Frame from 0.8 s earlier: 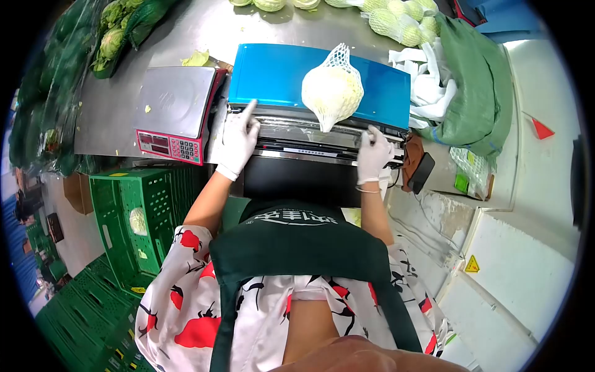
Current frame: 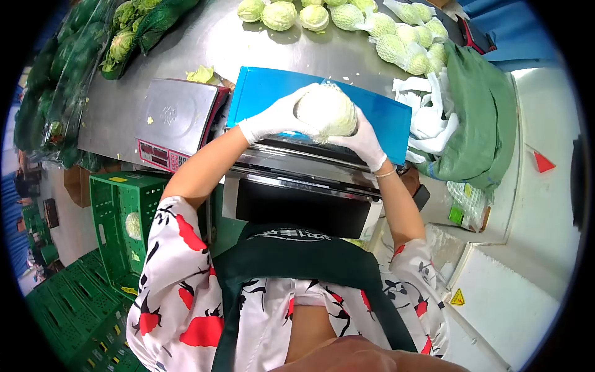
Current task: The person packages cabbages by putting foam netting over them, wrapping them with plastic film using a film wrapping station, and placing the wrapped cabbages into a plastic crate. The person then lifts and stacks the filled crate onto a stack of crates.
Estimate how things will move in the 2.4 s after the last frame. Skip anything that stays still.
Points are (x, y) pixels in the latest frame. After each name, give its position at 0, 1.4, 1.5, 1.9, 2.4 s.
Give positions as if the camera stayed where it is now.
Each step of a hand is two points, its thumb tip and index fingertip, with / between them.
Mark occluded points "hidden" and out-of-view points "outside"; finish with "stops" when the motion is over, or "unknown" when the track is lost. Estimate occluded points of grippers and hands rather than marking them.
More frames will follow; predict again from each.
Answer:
cabbage in white foam netting: (326, 112) (296, 235) (294, 238) (274, 245) (128, 203)
left hand: (316, 133)/(317, 87) (276, 240)/(275, 238) (273, 236)/(276, 230) (276, 218)/(299, 202) (111, 207)/(120, 191)
right hand: (330, 135)/(344, 100) (288, 238)/(286, 229) (283, 240)/(277, 224) (301, 208)/(309, 203) (409, 103)/(418, 99)

